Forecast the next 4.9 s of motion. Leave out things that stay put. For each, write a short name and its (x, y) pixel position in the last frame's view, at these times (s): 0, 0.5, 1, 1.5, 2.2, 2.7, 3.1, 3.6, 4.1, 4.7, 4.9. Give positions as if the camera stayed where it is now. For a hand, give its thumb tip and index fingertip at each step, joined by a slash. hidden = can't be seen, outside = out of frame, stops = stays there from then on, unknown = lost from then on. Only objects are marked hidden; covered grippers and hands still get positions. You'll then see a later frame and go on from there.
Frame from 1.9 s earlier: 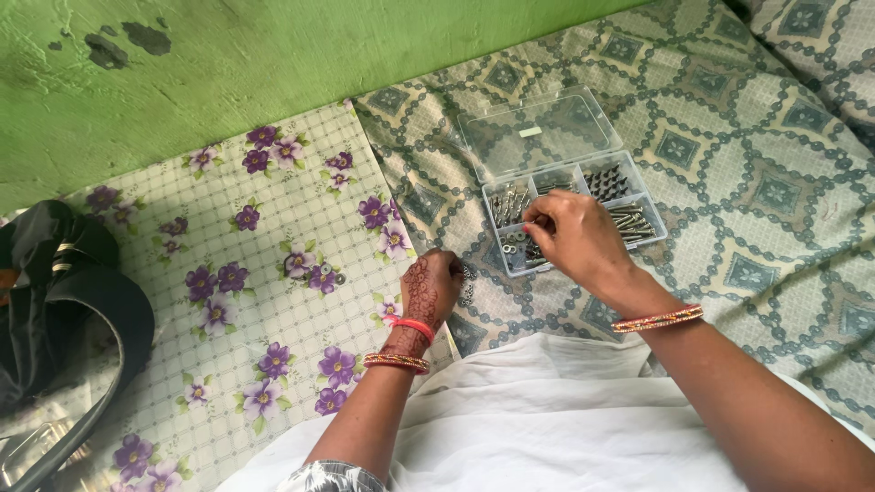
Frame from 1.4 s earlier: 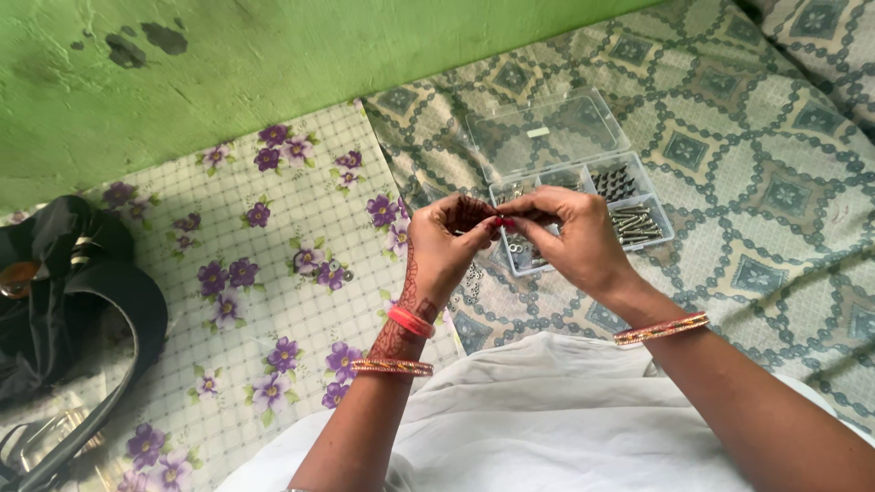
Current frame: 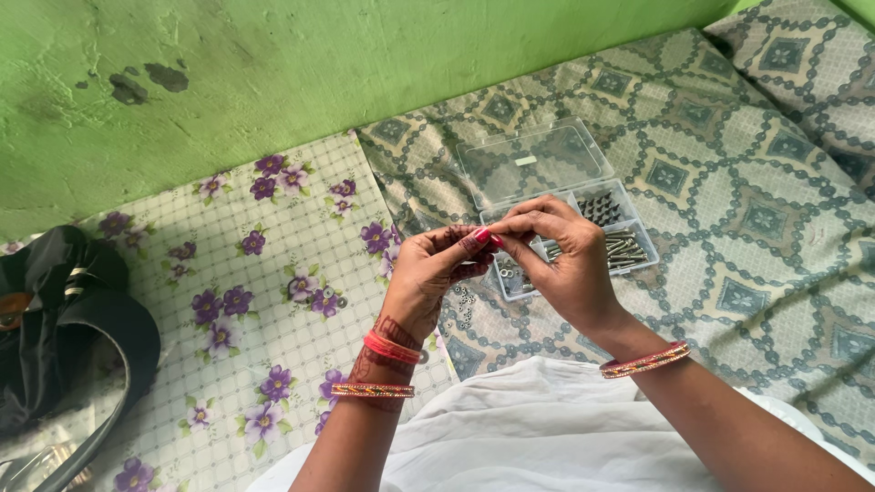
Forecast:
left hand: (472, 235)/(483, 235) (474, 236)/(487, 238) (474, 236)/(486, 236) (475, 238)/(485, 239) (468, 246)/(475, 244) (454, 291)/(457, 283) (455, 294)/(458, 292) (486, 242)/(493, 233) (479, 238)/(489, 237) (483, 240)/(485, 240) (480, 239)/(484, 241)
right hand: (501, 242)/(495, 229) (503, 242)/(497, 228) (503, 242)/(499, 230) (505, 244)/(501, 231) (511, 249)/(507, 242) (516, 259)/(512, 255) (510, 255)/(505, 250) (503, 246)/(499, 235) stops

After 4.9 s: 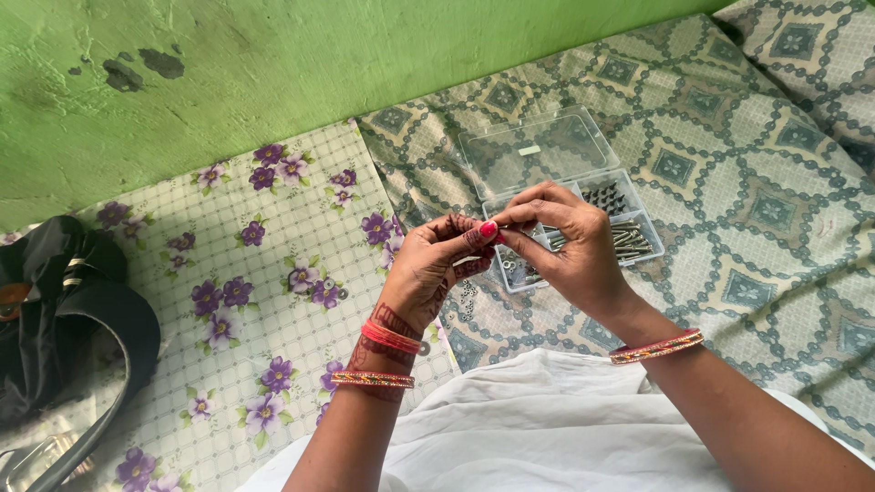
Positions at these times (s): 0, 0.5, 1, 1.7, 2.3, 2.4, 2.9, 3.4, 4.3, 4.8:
small metal screw: (496, 227) (491, 226) (493, 223) (494, 224) (514, 238) hidden hidden hidden hidden hidden
left hand: (478, 227)/(482, 230) (472, 227)/(482, 229) (473, 224)/(482, 229) (471, 225)/(481, 226) (481, 254)/(475, 253) (470, 275)/(462, 270) (441, 301)/(439, 297) (466, 242)/(472, 243) (475, 224)/(486, 222) (474, 224)/(482, 225)
right hand: (503, 237)/(499, 222) (498, 235)/(498, 221) (502, 233)/(500, 221) (500, 234)/(500, 222) (519, 240)/(518, 235) (525, 250)/(524, 244) (522, 248)/(519, 238) (498, 242)/(494, 231) (500, 226)/(496, 217) (499, 230)/(499, 218)

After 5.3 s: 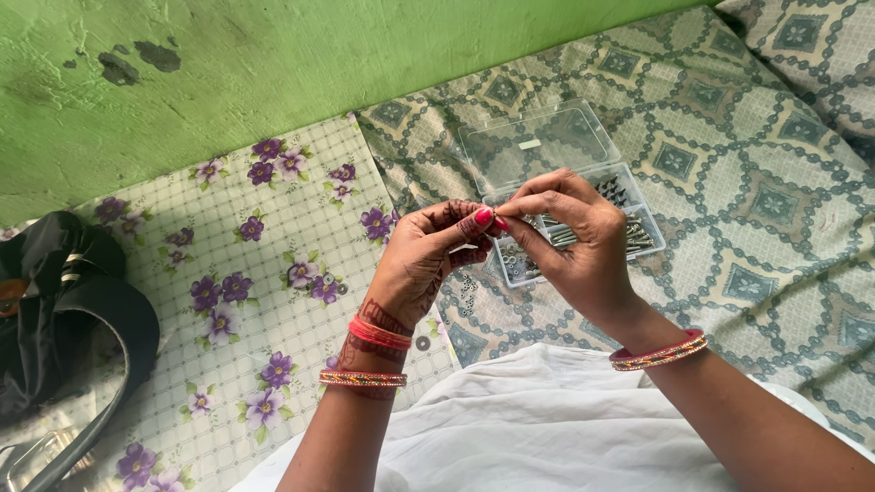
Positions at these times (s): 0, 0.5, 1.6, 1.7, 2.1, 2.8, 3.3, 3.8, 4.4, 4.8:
left hand: (474, 216)/(485, 217) (479, 218)/(488, 219) (475, 251)/(464, 260) (463, 281)/(453, 281) (438, 299)/(434, 295) (484, 230)/(485, 225) (475, 216)/(489, 218) stops
right hand: (505, 225)/(503, 211) (502, 229)/(501, 213) (515, 219)/(512, 213) (522, 233)/(521, 226) (533, 241)/(534, 236) (507, 237)/(495, 222) (505, 221)/(500, 209) (501, 223)/(498, 212) stops

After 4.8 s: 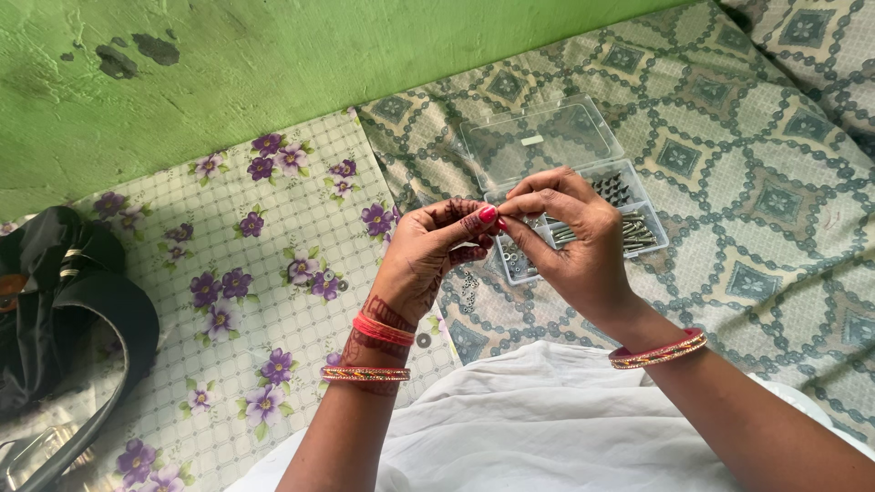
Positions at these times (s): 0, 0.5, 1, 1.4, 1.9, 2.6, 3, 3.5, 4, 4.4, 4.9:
left hand: (477, 212)/(487, 213) (481, 212)/(489, 214) (486, 214)/(491, 217) (485, 211)/(494, 218) (476, 231)/(477, 231) (465, 289)/(463, 287) (483, 210)/(483, 205) (486, 204)/(496, 199) (483, 212)/(493, 212) stops
right hand: (504, 225)/(504, 212) (507, 224)/(505, 212) (507, 225)/(509, 213) (507, 224)/(510, 212) (518, 230)/(519, 221) (526, 241)/(528, 236) (512, 217)/(502, 202) (514, 213)/(511, 202) stops

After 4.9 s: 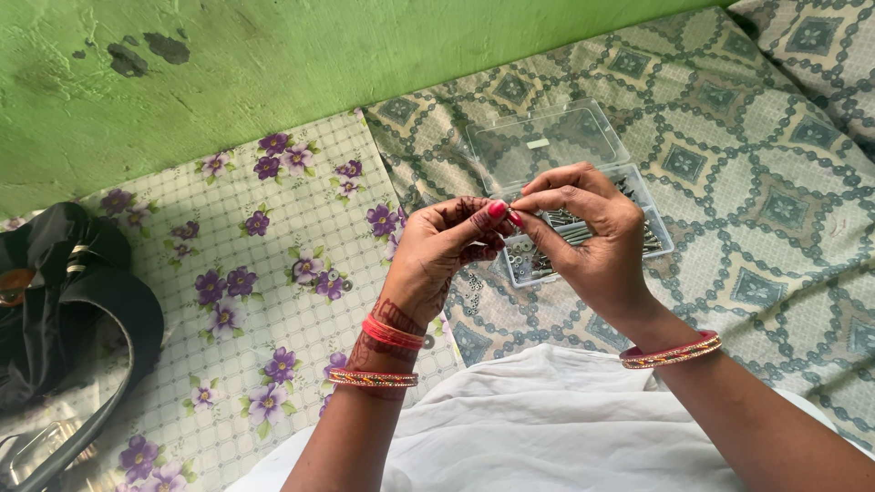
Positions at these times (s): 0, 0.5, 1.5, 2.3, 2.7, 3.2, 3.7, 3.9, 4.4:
small metal screw: hidden hidden hidden hidden (513, 224) (512, 204) stops
left hand: (489, 209)/(500, 214) (492, 208)/(507, 217) (495, 208)/(499, 219) (467, 286)/(465, 284) (478, 269)/(477, 271) (495, 207)/(503, 200) (491, 209)/(504, 209) stops
right hand: (519, 220)/(520, 205) (519, 221)/(522, 208) (514, 228)/(515, 213) (533, 238)/(531, 234) (522, 231)/(516, 220) (525, 210)/(518, 197) stops

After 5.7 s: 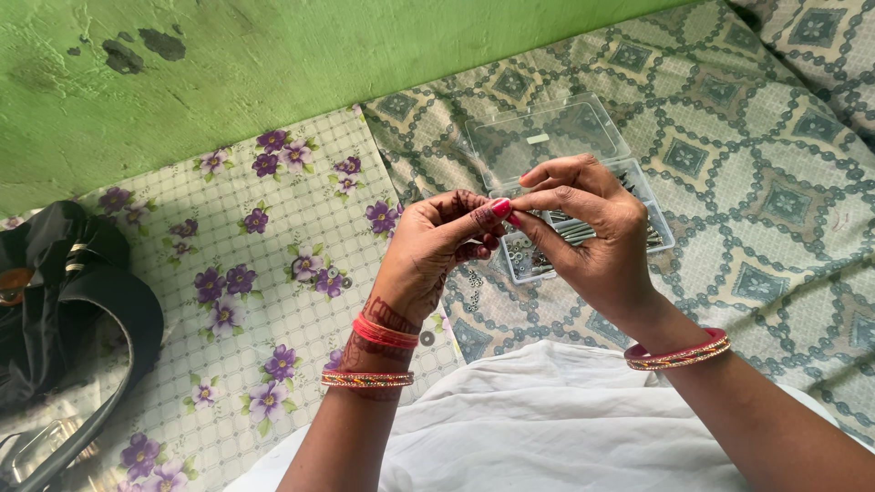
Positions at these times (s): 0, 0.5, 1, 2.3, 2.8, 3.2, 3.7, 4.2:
left hand: (488, 207)/(496, 212) (491, 206)/(499, 212) (480, 253)/(472, 248) (499, 224)/(499, 224) (493, 209)/(502, 208) (491, 208)/(500, 208) stops
right hand: (515, 217)/(516, 203) (513, 219)/(514, 206) (533, 243)/(537, 237) (515, 225)/(505, 211) (519, 210)/(517, 201) stops

